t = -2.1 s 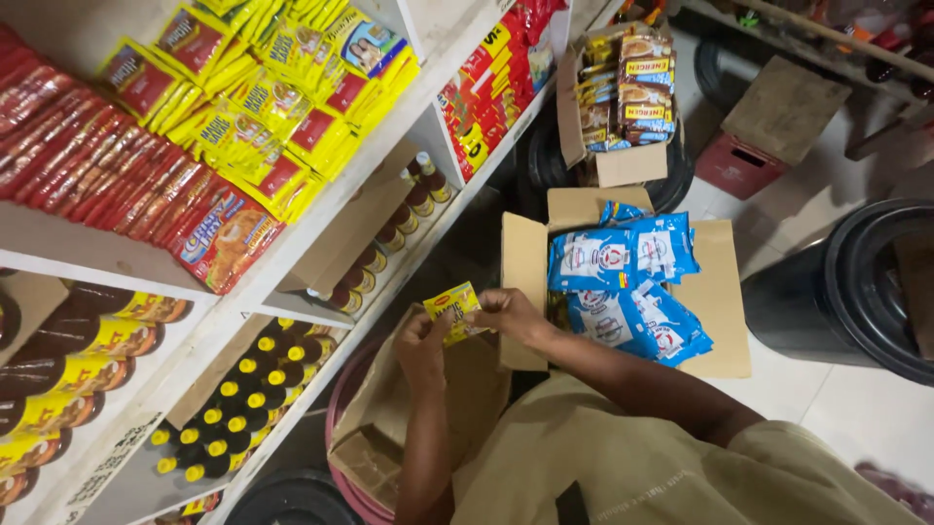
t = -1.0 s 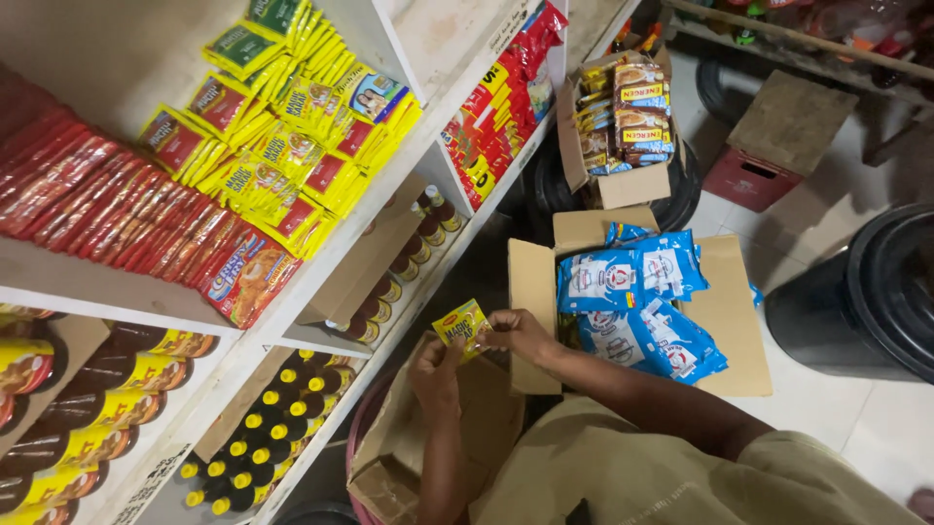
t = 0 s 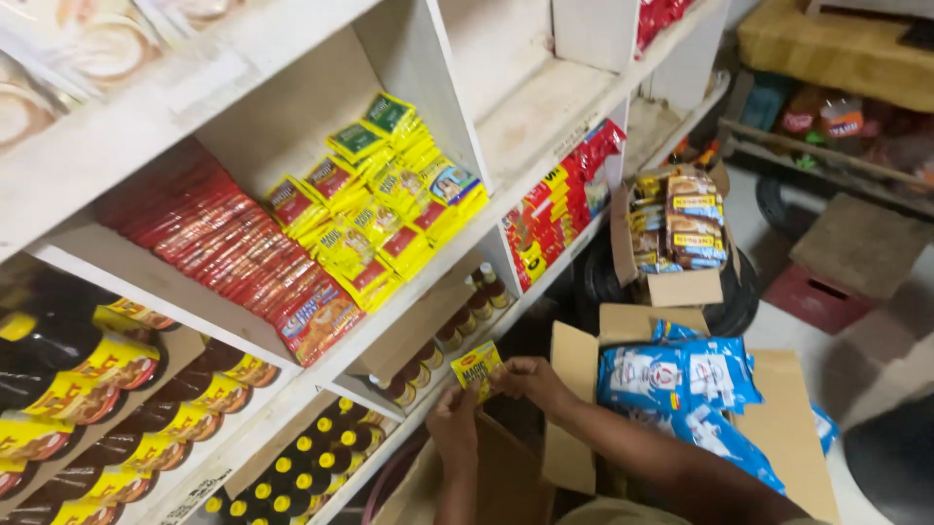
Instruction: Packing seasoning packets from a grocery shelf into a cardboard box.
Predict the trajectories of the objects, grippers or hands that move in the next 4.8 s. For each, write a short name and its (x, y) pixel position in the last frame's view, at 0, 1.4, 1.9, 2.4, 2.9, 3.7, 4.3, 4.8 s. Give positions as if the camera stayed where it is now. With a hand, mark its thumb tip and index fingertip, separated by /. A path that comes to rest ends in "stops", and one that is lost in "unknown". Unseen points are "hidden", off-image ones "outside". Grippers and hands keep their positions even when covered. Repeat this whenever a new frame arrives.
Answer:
yellow Magic Sarap seasoning packet: (477, 369) (387, 247) (365, 224) (358, 213) (360, 211) (371, 199) stops
left hand: (474, 384)/(475, 387) (399, 281)/(391, 277) (380, 261)/(369, 257) (370, 246)/(357, 241) (372, 243)/(361, 242) (416, 295)/(404, 289) (515, 403)/(514, 402) (537, 409)/(536, 410)
right hand: (496, 374)/(497, 382) (428, 259)/(438, 264) (411, 240)/(428, 249) (392, 221)/(408, 236) (394, 224)/(404, 233) (449, 269)/(453, 269) (552, 348)/(554, 345) (587, 430)/(590, 424)

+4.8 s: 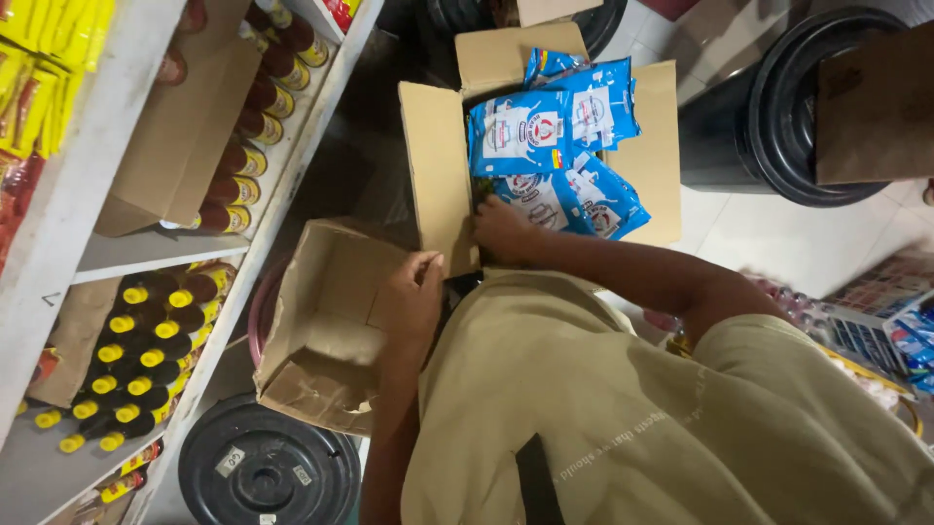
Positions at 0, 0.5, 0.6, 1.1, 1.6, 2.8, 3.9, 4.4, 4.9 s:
yellow Magic Sarap seasoning packet: hidden hidden hidden (468, 245) (419, 243) (409, 229) (385, 223) (373, 221) (344, 220)
left hand: (438, 258)/(437, 256) (444, 261)/(444, 256) (445, 261)/(444, 256) (431, 257)/(436, 248) (418, 258)/(415, 250) (410, 242)/(407, 238) (398, 238)/(396, 233) (372, 242)/(363, 233) (355, 241)/(345, 229)
right hand: (493, 247)/(495, 239) (495, 247)/(501, 234) (497, 248)/(503, 235) (460, 222)/(455, 221) (431, 203)/(433, 211) (427, 222)/(419, 216) (396, 233)/(393, 232) (391, 226)/(399, 231) (365, 218)/(372, 224)

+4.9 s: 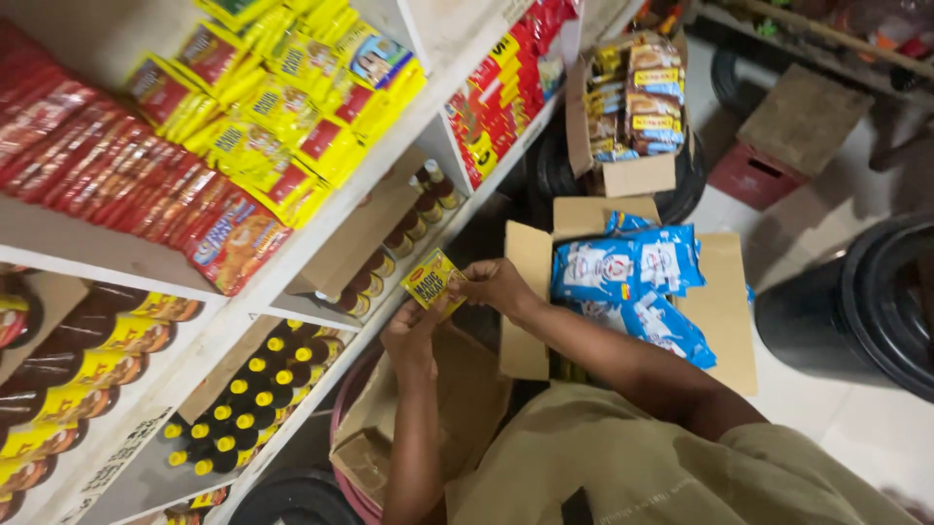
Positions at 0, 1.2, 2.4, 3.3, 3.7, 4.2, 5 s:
yellow Magic Sarap seasoning packet: (435, 283) (413, 282) (378, 270) (373, 250) (324, 171) (302, 115) (296, 109)
left hand: (439, 301)/(433, 292) (412, 295)/(414, 294) (376, 292)/(368, 285) (369, 272)/(370, 267) (317, 196)/(314, 201) (287, 134)/(286, 130) (291, 126)/(277, 122)
right hand: (452, 284)/(455, 290) (432, 277)/(435, 287) (405, 273)/(411, 281) (404, 249)/(412, 256) (361, 170)/(360, 168) (325, 102)/(326, 104) (331, 100)/(324, 95)

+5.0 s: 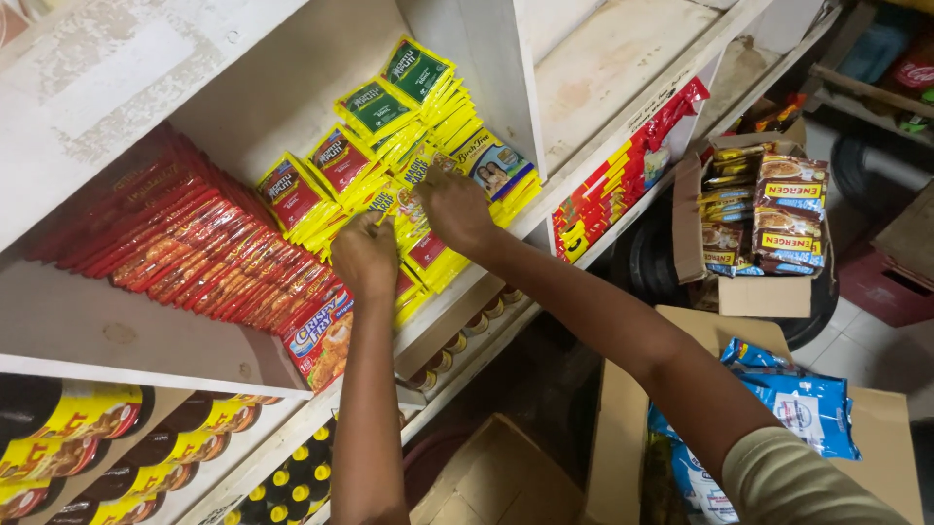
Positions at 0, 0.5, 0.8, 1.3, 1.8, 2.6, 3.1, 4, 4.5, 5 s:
yellow Magic Sarap seasoning packet: (397, 209) (413, 222) stops
yellow Magic Sarap seasoning packet: hidden hidden hidden hidden hidden (623, 421) (578, 396) (581, 400) (545, 409) (520, 388)
left hand: (389, 221)/(377, 215) (424, 255)/(413, 249) (537, 336)/(530, 329) (610, 429)/(606, 420) (599, 435)/(597, 427) (575, 411)/(576, 407) (569, 405)/(567, 392) (584, 422)/(576, 407) (537, 398)/(535, 399) (527, 409)/(518, 391)
right hand: (430, 200)/(424, 195) (461, 226)/(459, 209) (542, 293)/(544, 282) (619, 417)/(626, 416) (619, 444)/(628, 436) (647, 415)/(630, 412) (624, 388)/(612, 365) (585, 394)/(585, 388) (556, 399)/(552, 391) (535, 401)/(536, 396)

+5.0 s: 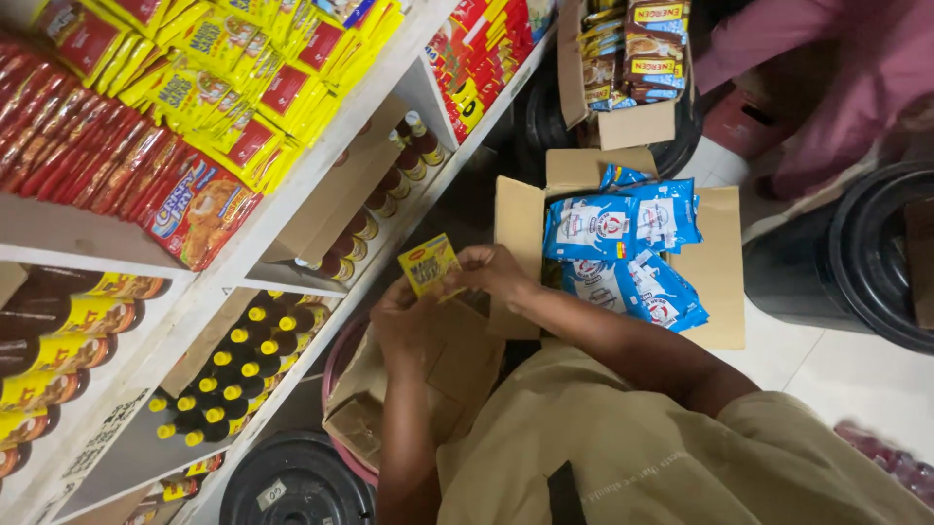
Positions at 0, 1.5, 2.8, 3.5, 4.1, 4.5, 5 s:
yellow Magic Sarap seasoning packet: (432, 268) (328, 210) (241, 141) (232, 127) (214, 114) (214, 114) hidden
blue Bear Brand milk pouch: (590, 227) (590, 227) (590, 227) (590, 227) (590, 227) (590, 227) (606, 218)
left hand: (439, 286)/(430, 271) (332, 230)/(339, 223) (236, 162)/(242, 173) (226, 147)/(231, 165) (376, 217)/(378, 229) (469, 286)/(473, 295) (503, 298)/(505, 306)
right hand: (448, 279)/(451, 275) (363, 205)/(361, 209) (277, 126)/(296, 142) (279, 127)/(298, 141) (390, 200)/(401, 200) (551, 223)/(557, 220) (586, 265)/(577, 201)

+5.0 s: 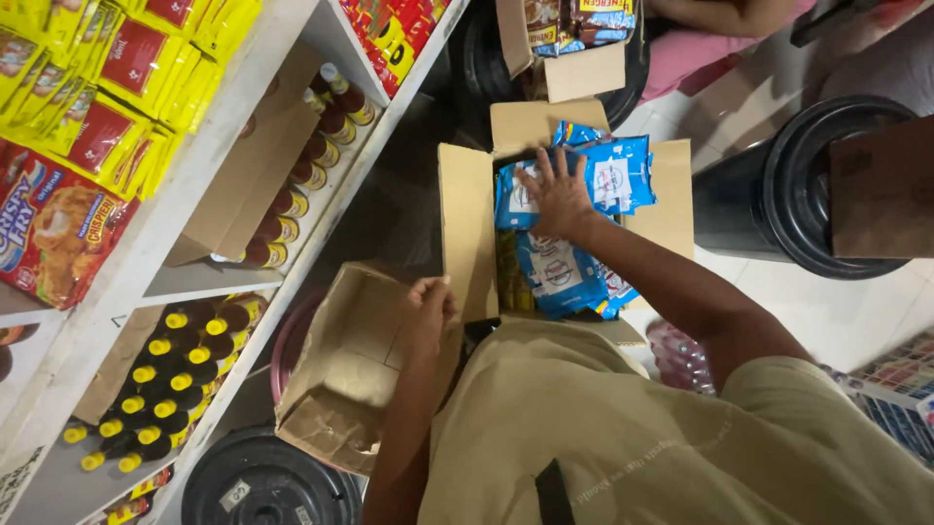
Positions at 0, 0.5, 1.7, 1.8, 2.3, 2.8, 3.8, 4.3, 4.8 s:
yellow Magic Sarap seasoning packet: hidden hidden hidden hidden hidden hidden (491, 257) (450, 261) (450, 271)
blue Bear Brand milk pouch: (541, 194) (608, 169) (620, 194) stops
blue Bear Brand milk pouch: (556, 270) (556, 270) (530, 223) (531, 223) (502, 155) (509, 167) stops
left hand: (444, 278)/(448, 286) (458, 264)/(461, 271) (456, 276)/(460, 284) (454, 277)/(456, 284) (449, 276)/(453, 285) (452, 277)/(456, 283) (454, 265)/(450, 259) (451, 271)/(447, 262) (437, 282)/(433, 269)
right hand: (531, 235)/(518, 167) (581, 218)/(613, 148) (530, 246)/(515, 225) (527, 217)/(514, 200) (465, 195)/(465, 185) (497, 273)/(496, 267) (497, 243)/(492, 238) (480, 241)/(476, 237) (464, 246)/(453, 276)

